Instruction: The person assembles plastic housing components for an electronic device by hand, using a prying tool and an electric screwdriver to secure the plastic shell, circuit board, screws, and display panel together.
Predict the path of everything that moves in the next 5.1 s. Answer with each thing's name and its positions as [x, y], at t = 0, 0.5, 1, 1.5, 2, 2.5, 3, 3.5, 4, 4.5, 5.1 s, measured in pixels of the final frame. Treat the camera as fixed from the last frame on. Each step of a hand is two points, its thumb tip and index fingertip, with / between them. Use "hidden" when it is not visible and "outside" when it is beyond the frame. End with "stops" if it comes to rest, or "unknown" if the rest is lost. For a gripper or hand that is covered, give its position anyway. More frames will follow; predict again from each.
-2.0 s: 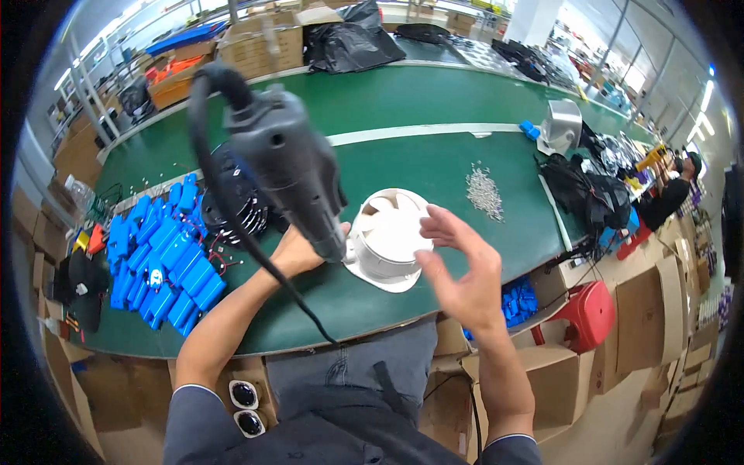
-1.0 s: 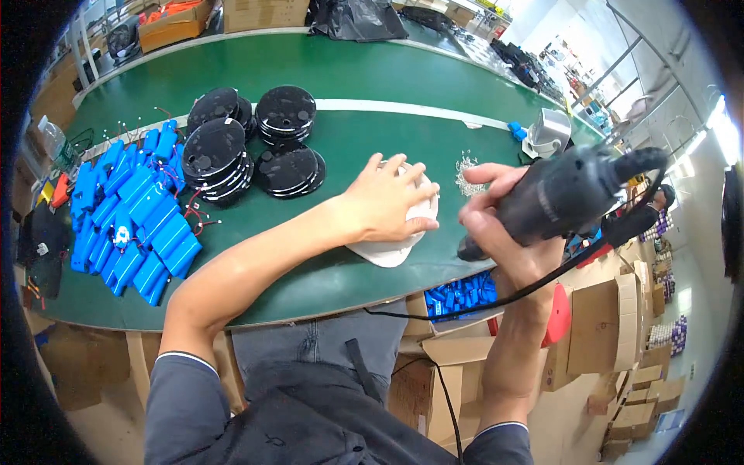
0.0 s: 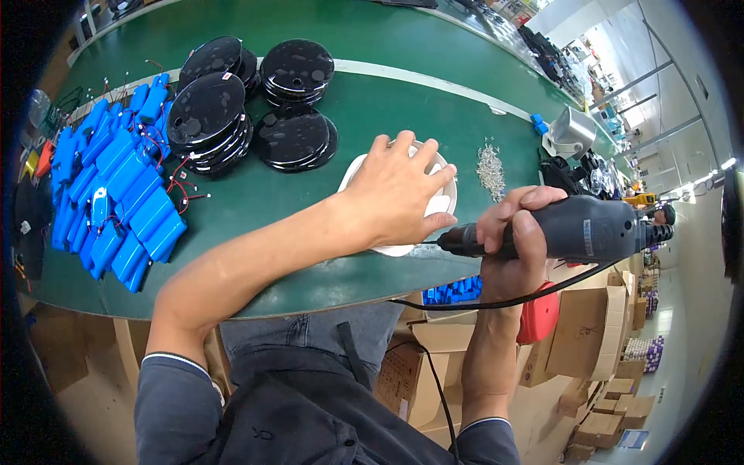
dark gray electric screwdriver: [558, 230] [559, 215] [590, 239] [621, 274] [568, 244] [557, 241] [561, 234] [593, 247] [627, 261] [565, 276] [552, 257]
white plastic housing: [399, 200] [399, 200] [389, 207] [405, 199] [403, 208] [402, 208] [403, 209] [393, 223] [379, 212] [387, 219] [385, 219]
left hand: [443, 220]/[447, 171] [441, 219]/[448, 170] [438, 204]/[410, 154] [451, 268]/[465, 244] [445, 231]/[463, 216] [447, 232]/[462, 219] [444, 229]/[461, 216] [421, 197]/[430, 177] [457, 244]/[461, 240] [435, 213]/[430, 202] [433, 208]/[429, 196]
right hand: [517, 215]/[534, 195] [511, 196]/[523, 187] [557, 214]/[573, 197] [625, 263]/[633, 232] [535, 232]/[555, 213] [526, 230]/[540, 212] [526, 218]/[544, 210] [570, 227]/[586, 213] [627, 247]/[636, 224] [534, 283]/[551, 251] [508, 259]/[524, 231]

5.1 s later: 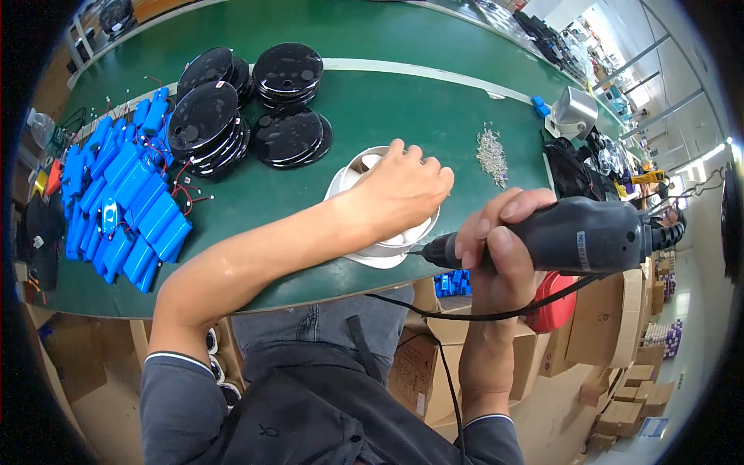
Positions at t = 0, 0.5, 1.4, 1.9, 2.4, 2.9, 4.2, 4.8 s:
dark gray electric screwdriver: [556, 237] [548, 224] [651, 228] [662, 228] [659, 253] [640, 266] [577, 279] [560, 268]
white plastic housing: [381, 208] [381, 209] [391, 221] [391, 221] [391, 221] [388, 226] [373, 213] [374, 214]
left hand: [430, 194]/[425, 183] [429, 194]/[425, 186] [474, 206]/[495, 204] [477, 161]/[478, 160] [502, 140]/[486, 133] [390, 265]/[446, 192] [405, 272]/[430, 208] [384, 261]/[431, 208]
right hand: [495, 234]/[513, 205] [486, 208]/[506, 200] [624, 200]/[633, 182] [639, 195]/[648, 187] [632, 225]/[645, 211] [612, 262]/[623, 230] [517, 278]/[541, 244] [478, 265]/[512, 235]

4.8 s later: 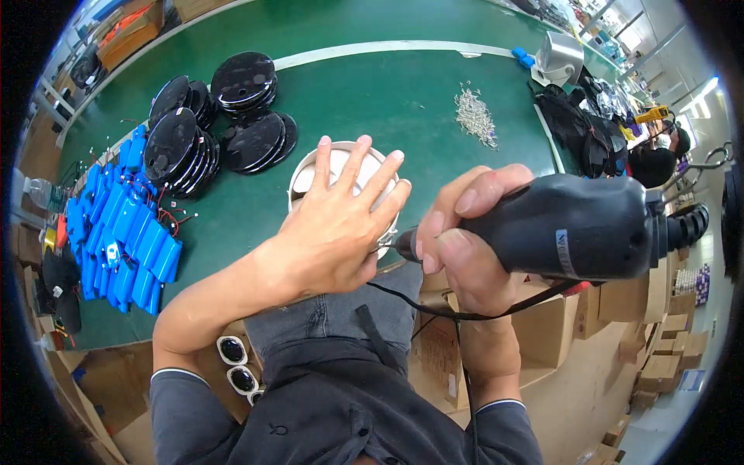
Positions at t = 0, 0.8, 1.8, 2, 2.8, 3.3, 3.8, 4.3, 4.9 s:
dark gray electric screwdriver: [541, 229] [537, 216] [534, 217] [531, 229] [528, 200] [637, 230] [692, 254] [203, 112] [203, 112]
white plastic housing: [342, 200] [338, 199] [330, 200] [330, 199] [322, 211] [341, 233] [341, 233] [341, 233] [334, 227]
left hand: [364, 247]/[401, 183] [368, 257]/[397, 182] [372, 257]/[398, 181] [374, 253]/[402, 182] [373, 246]/[402, 181] [434, 239]/[453, 189] [466, 133]/[466, 128] [374, 114]/[379, 103] [327, 260]/[358, 144]
right hand: [431, 238]/[468, 196] [430, 228]/[468, 183] [432, 225]/[464, 185] [425, 229]/[457, 194] [423, 204]/[448, 187] [565, 196]/[587, 160] [622, 210]/[639, 179] [456, 91]/[431, 84] [439, 137]/[437, 118]

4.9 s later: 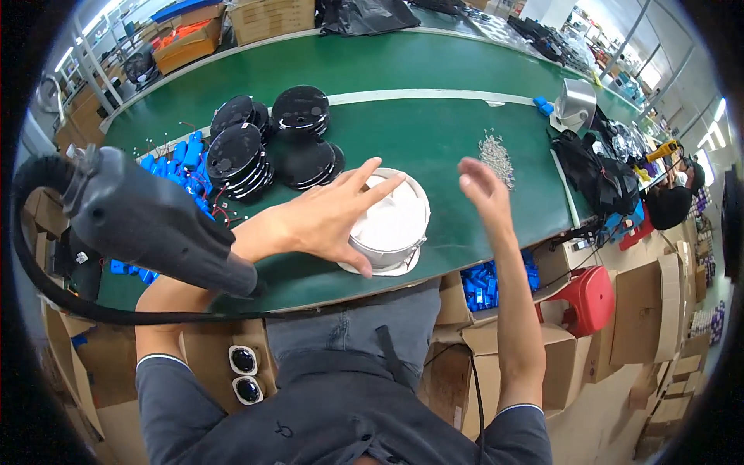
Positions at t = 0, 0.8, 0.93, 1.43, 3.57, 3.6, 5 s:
white plastic housing: [386, 222] [408, 189] [410, 149] [503, 63] stops
white housing with black panel: hidden hidden hidden hidden [229, 378] [223, 381] [373, 199]
left hand: [365, 268]/[400, 175] [365, 228]/[357, 146] [344, 176]/[330, 119] [148, 349]/[137, 341] [234, 398]/[233, 392] [228, 404]/[226, 398] [334, 184]/[339, 180]
right hand: [466, 176]/[465, 161] [401, 241]/[448, 190] [398, 189]/[445, 150] [387, 108]/[394, 96] [412, 232]/[413, 228] [406, 234]/[407, 229] [471, 304]/[464, 298]

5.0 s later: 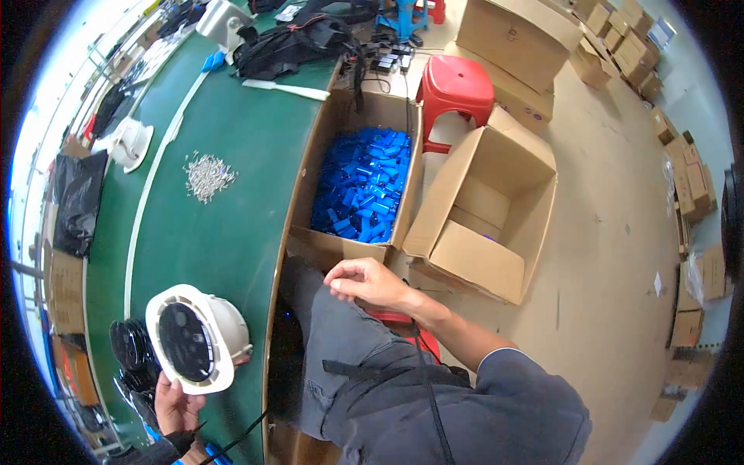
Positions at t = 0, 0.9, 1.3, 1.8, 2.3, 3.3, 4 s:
white housing with black panel: [195, 337] [198, 344] [196, 353] [190, 319] [186, 322] [184, 327] [180, 327]
long white prying tool: [286, 88] [273, 90] [261, 80] [262, 263] [265, 271] [262, 275] [270, 274]
left hand: [171, 375]/[173, 360] [213, 382]/[153, 320] [232, 387]/[173, 313] [225, 333]/[165, 291] [221, 331]/[176, 285] [213, 328]/[172, 293] [210, 329]/[168, 293]
right hand: [332, 284]/[326, 285] [283, 91]/[288, 87] [289, 104]/[295, 93] [298, 267]/[289, 257] [290, 277]/[295, 269] [292, 287]/[303, 282] [302, 287]/[308, 285]

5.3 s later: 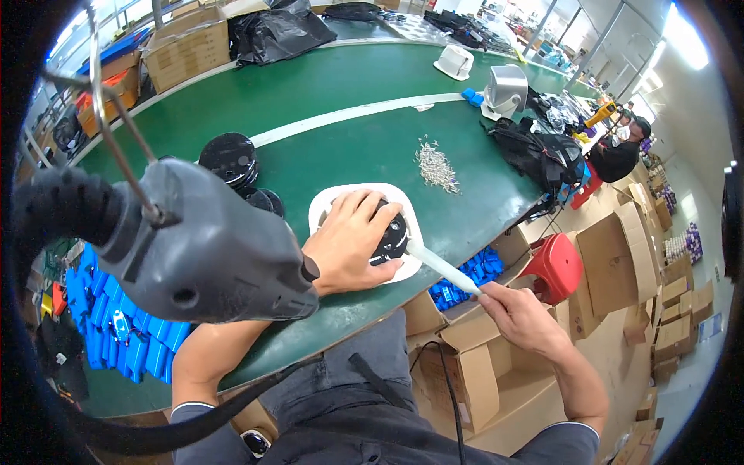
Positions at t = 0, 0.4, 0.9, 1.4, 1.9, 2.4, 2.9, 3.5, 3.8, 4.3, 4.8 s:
long white prying tool: [445, 269] [441, 267] [439, 263] [438, 268] [434, 265] [438, 277] [438, 286] [449, 281] [442, 287] [430, 289] [430, 277]
left hand: [394, 260]/[399, 209] [390, 260]/[400, 210] [392, 256]/[396, 205] [392, 257]/[396, 208] [388, 256]/[391, 204] [365, 272]/[385, 212] [370, 270]/[388, 212] [378, 274]/[389, 217] [375, 275]/[388, 218] [373, 276]/[389, 213] [367, 265]/[379, 203]
right hand: [484, 298]/[490, 302] [474, 295]/[473, 299] [471, 293]/[469, 297] [473, 302]/[479, 302] [469, 297]/[470, 301] [484, 308]/[489, 310] [478, 315]/[482, 319] [491, 310]/[494, 312] [483, 316]/[484, 317] [466, 324]/[471, 324] [471, 311]/[478, 311]

